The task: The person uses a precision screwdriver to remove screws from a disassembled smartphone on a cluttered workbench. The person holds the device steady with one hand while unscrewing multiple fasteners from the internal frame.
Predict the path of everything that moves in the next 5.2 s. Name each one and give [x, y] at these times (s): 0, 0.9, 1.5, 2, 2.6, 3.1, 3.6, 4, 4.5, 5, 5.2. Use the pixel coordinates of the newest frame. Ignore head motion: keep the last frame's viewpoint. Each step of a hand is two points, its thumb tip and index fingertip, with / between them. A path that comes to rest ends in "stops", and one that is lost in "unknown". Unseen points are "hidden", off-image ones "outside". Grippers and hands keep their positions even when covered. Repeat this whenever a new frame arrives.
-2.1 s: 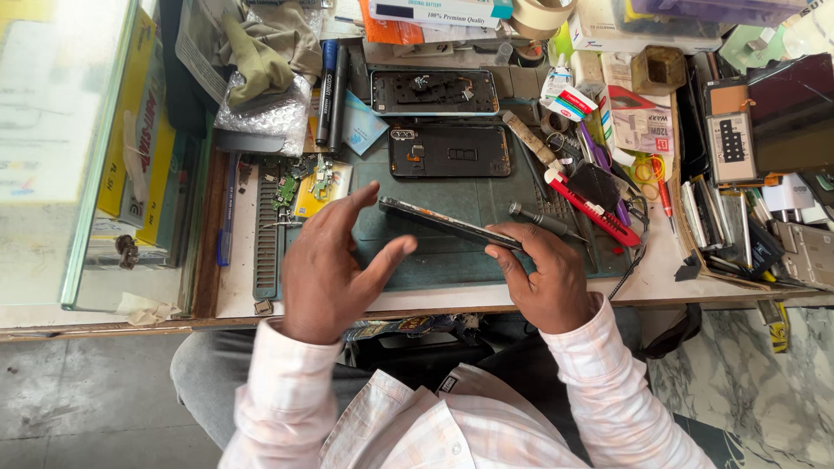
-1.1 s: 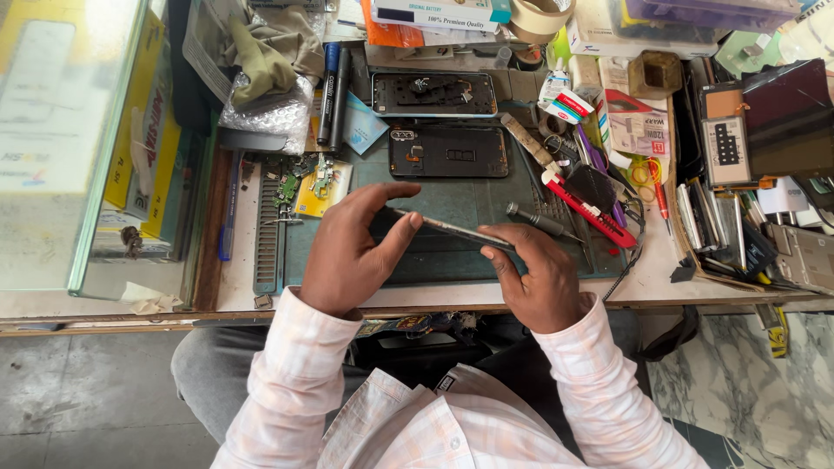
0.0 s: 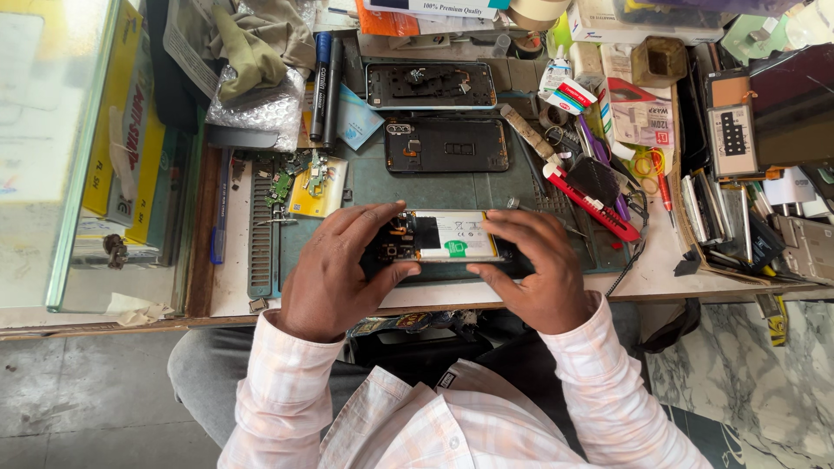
opened smartphone with exposed white battery: [443, 236] [451, 211] [450, 201] [449, 209] [443, 222] [443, 226] [440, 234] [437, 235] [447, 237] stops
grey precision screwdriver: [542, 217] [542, 217] [542, 217] [542, 217] [542, 217] [542, 217] [542, 217] [539, 218] [487, 209] [461, 222] [460, 222]
left hand: [419, 272]/[398, 200] [387, 238]/[375, 183] [395, 254]/[367, 168] [410, 258]/[371, 180] [386, 237]/[377, 197] [390, 253]/[385, 205] [383, 249]/[383, 201] [374, 250]/[378, 215] [378, 259]/[388, 228] [375, 250]/[382, 227] [374, 252]/[381, 226]
right hand: [474, 269]/[489, 223] [519, 220]/[513, 194] [506, 225]/[518, 179] [496, 230]/[508, 194] [495, 245]/[504, 217] [490, 255]/[500, 227] [492, 258]/[503, 232] [532, 229]/[531, 200] [482, 215]/[492, 200] [453, 229]/[459, 212] [452, 228]/[458, 212]

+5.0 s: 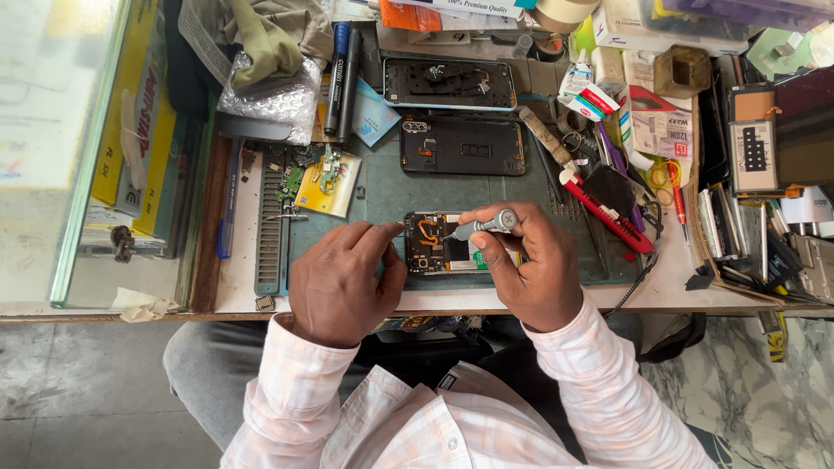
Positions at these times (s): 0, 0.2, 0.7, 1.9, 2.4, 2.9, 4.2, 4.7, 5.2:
opened smartphone with exposed white battery: [465, 245] [464, 244] [464, 246] [468, 246] [465, 246] [466, 246] [498, 223] [430, 230] [434, 258]
grey precision screwdriver: [481, 227] [480, 226] [479, 221] [474, 212] [472, 209] [466, 209] hidden hidden hidden
left hand: [391, 252]/[400, 228] [390, 253]/[398, 227] [392, 255]/[401, 227] [397, 251]/[405, 225] [398, 252]/[406, 226] [398, 255]/[406, 226] [448, 230]/[455, 192] [385, 242]/[382, 204] [392, 279]/[390, 239]
right hand: [475, 235]/[482, 217] [474, 234]/[480, 217] [467, 230]/[481, 215] [452, 228]/[477, 208] [449, 224]/[468, 197] [452, 224]/[459, 170] unknown

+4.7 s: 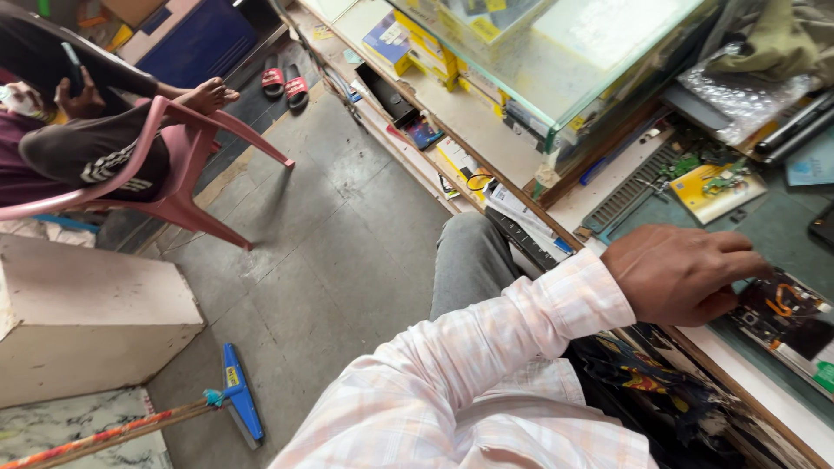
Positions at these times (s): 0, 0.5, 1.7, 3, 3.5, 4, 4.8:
opened smartphone with exposed white battery: [805, 334] [798, 360] outside outside outside stops
left hand: [730, 301]/[772, 271] [718, 336]/[763, 306] [735, 329]/[789, 309] [736, 327]/[786, 309] [742, 328]/[791, 312] [740, 329]/[790, 313] [743, 328]/[782, 312]

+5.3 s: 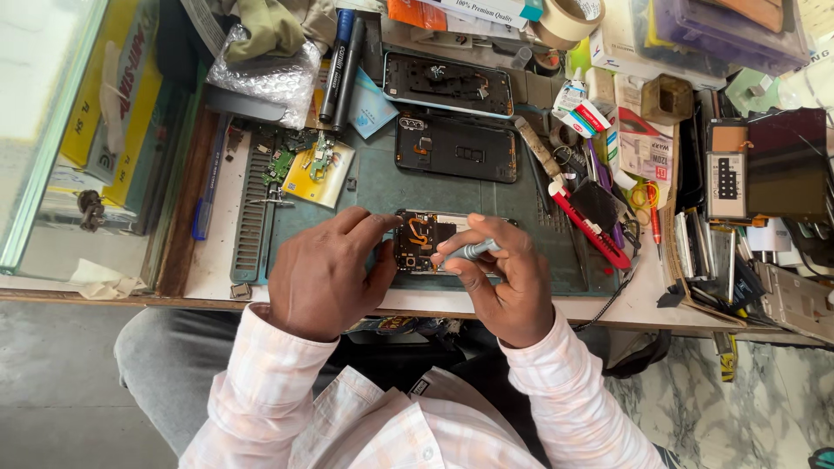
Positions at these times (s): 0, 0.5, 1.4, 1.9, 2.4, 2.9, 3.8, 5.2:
grey precision screwdriver: [470, 251] [465, 256] [458, 258] [466, 248] [465, 250] [466, 250] [466, 254] [519, 113]
right hand: [452, 267]/[477, 214] [445, 273]/[472, 226] [438, 271]/[443, 233] [481, 253]/[473, 201] [480, 255]/[467, 205] [480, 256]/[468, 205] [478, 252]/[472, 206] [512, 109]/[520, 100]

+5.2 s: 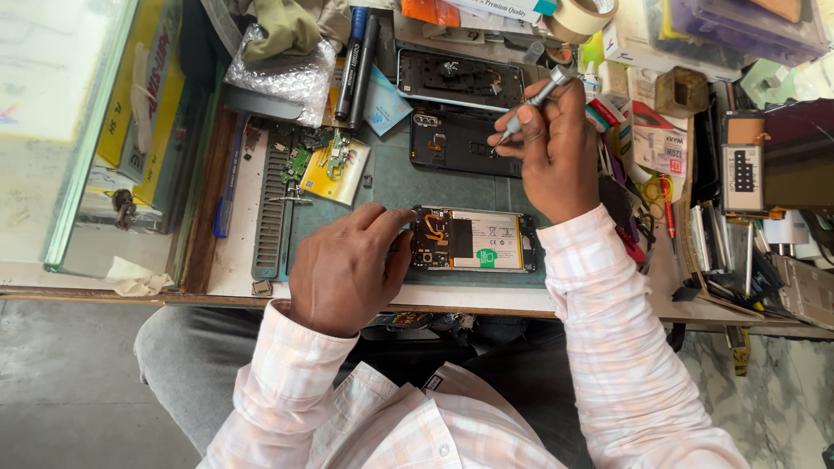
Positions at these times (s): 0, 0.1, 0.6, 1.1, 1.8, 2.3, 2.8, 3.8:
grey precision screwdriver: [529, 109] [527, 109] [534, 120] [470, 239] [455, 249] [447, 248] stops
right hand: [522, 106]/[530, 97] [521, 103]/[531, 94] [521, 120]/[535, 111] [455, 254]/[472, 198] [435, 264]/[457, 216] [436, 260]/[432, 203] [465, 249]/[439, 199] [462, 243]/[443, 198]

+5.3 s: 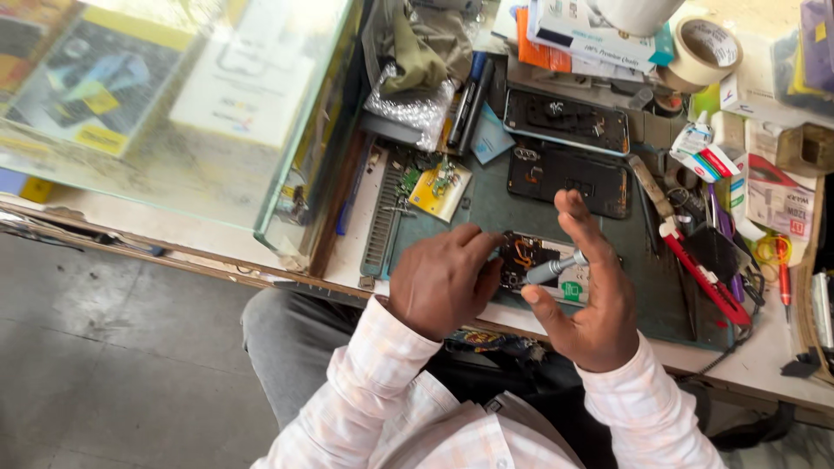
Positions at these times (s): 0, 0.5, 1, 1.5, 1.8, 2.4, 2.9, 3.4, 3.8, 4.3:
grey precision screwdriver: [551, 268] [536, 277] [540, 278] [547, 274] [547, 274] [549, 272] [547, 274] [545, 269] stops
right hand: [527, 288]/[568, 214] [515, 291]/[540, 233] [524, 287]/[543, 239] [533, 281]/[557, 236] [532, 282]/[556, 235] [531, 282]/[555, 235] [529, 282]/[554, 236] [547, 277]/[550, 235] [559, 273]/[548, 232] [557, 273]/[541, 230]

